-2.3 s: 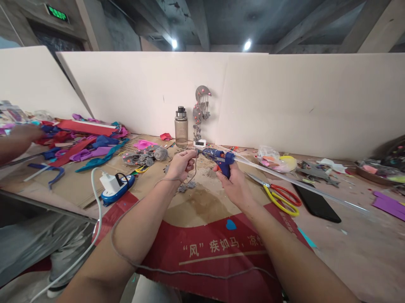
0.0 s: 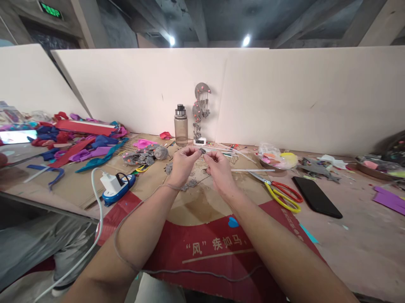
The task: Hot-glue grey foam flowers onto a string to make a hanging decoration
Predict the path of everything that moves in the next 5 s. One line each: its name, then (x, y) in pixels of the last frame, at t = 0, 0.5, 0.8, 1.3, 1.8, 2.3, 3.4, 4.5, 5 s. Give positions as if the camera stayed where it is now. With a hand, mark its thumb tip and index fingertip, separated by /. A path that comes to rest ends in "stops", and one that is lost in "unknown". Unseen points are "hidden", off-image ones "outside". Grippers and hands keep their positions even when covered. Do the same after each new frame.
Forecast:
blue hot glue gun: (209, 171) (209, 171) (209, 171) (209, 171) (209, 171) (209, 171) (209, 171) (209, 171) (220, 172)
grey foam flower on string: (202, 151) (203, 152) (204, 153) (209, 157) (208, 159) (206, 160) (208, 162) (204, 157) (200, 150)
left hand: (201, 152)/(200, 155) (203, 152)/(200, 155) (205, 154)/(200, 156) (209, 157)/(209, 158) (207, 159)/(203, 163) (208, 159)/(203, 164) (210, 160)/(207, 166) (204, 158)/(202, 160) (202, 151)/(199, 155)
right hand: (205, 155)/(207, 157) (206, 154)/(207, 159) (206, 154)/(206, 155) (213, 159)/(216, 162) (210, 159)/(209, 161) (208, 161)/(209, 164) (212, 161)/(211, 164) (211, 162)/(209, 167) (222, 171)/(226, 174)

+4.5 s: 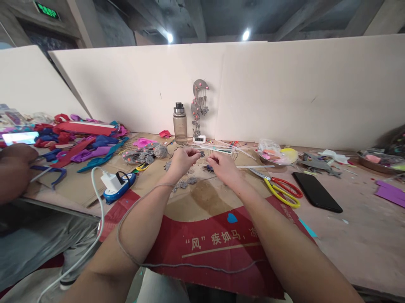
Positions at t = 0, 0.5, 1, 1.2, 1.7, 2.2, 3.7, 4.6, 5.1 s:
blue hot glue gun: (211, 168) (219, 169) (225, 155) (224, 149) (220, 149) (217, 152) (223, 153) (210, 169) (210, 169)
grey foam flower on string: (202, 154) (199, 147) (196, 147) (194, 147) (194, 147) (196, 147) (194, 147) (205, 151) (206, 155)
left hand: (202, 155)/(200, 157) (200, 149)/(198, 152) (198, 150)/(194, 153) (196, 150)/(192, 153) (197, 148)/(192, 153) (198, 151)/(193, 154) (196, 149)/(192, 152) (204, 154)/(203, 155) (205, 157)/(204, 161)
right hand: (209, 159)/(208, 164) (221, 168)/(225, 171) (222, 167)/(225, 166) (223, 162)/(225, 157) (218, 162)/(220, 155) (217, 164)/(218, 155) (220, 166)/(222, 163) (207, 155)/(210, 154) (211, 154)/(211, 155)

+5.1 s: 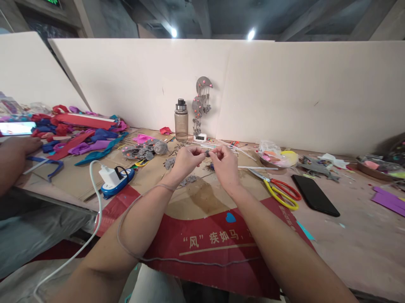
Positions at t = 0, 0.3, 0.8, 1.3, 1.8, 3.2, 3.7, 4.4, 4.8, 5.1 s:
blue hot glue gun: (211, 167) (211, 167) (211, 167) (211, 167) (211, 167) hidden (216, 144) (211, 148) stops
grey foam flower on string: (207, 154) (208, 155) (207, 157) (208, 160) (206, 159) (194, 141) (190, 142) (191, 143) stops
left hand: (206, 156)/(205, 159) (205, 157)/(204, 160) (205, 159)/(206, 161) (207, 162)/(209, 163) (204, 161)/(204, 163) (194, 144)/(190, 146) (191, 144)/(186, 147) (191, 145)/(188, 147) stops

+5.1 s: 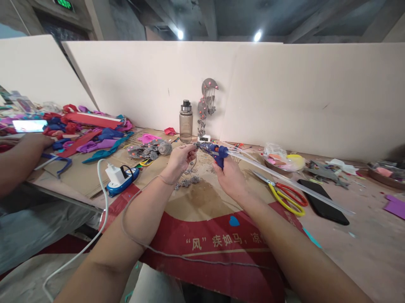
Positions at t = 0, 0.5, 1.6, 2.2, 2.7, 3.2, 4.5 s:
blue hot glue gun: (216, 151) (216, 152) (219, 171) stops
grey foam flower on string: (197, 145) (197, 146) (215, 154) (216, 156) (217, 157) (217, 161) (216, 162)
left hand: (198, 148)/(193, 149) (198, 148)/(194, 150) (213, 156)/(211, 158) (217, 159)/(211, 161) (218, 161)/(215, 162) (215, 164)/(214, 166) (215, 164)/(212, 167)
right hand: (215, 163)/(214, 155) (216, 163)/(215, 154) (216, 158)/(220, 157) (218, 158)/(220, 160) (220, 159)/(219, 161) (218, 162)/(219, 165) (219, 164)/(218, 166)

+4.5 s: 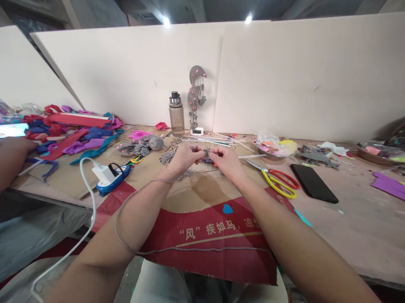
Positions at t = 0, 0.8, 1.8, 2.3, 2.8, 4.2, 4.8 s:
right hand: (210, 154)/(209, 157) (213, 158)/(212, 159) (213, 154)/(213, 155) (213, 154)/(211, 155) (211, 154)/(210, 156) (218, 153)/(218, 156) (216, 154)/(217, 158)

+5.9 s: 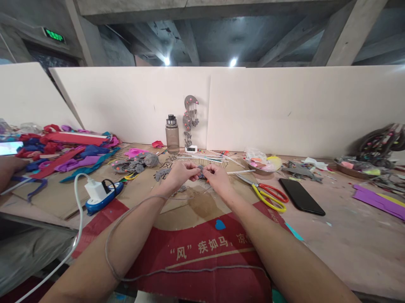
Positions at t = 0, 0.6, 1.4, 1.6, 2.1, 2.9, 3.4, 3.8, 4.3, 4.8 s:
grey foam flower on string: (201, 169) (201, 166) (202, 168) (202, 168) (197, 163) (196, 164) (195, 163) (195, 163) (197, 163) (200, 163)
scissors with red and yellow handles: (265, 193) (265, 193) (265, 193) (265, 193) (265, 193) (260, 190) (261, 191) (250, 193) (240, 194) (237, 194)
left hand: (204, 171)/(200, 173) (202, 168)/(199, 172) (204, 170)/(201, 174) (203, 169)/(200, 172) (199, 164)/(195, 169) (198, 164)/(195, 169) (197, 165)/(194, 170) (196, 163)/(193, 169) (199, 164)/(196, 168) (201, 163)/(198, 167)
right hand: (203, 171)/(203, 174) (206, 169)/(205, 165) (206, 169)/(205, 171) (206, 167)/(205, 169) (219, 163)/(213, 163) (255, 178)/(253, 180) (265, 193)/(261, 183) (256, 194)/(246, 179) (232, 192)/(230, 195) (225, 196)/(223, 195)

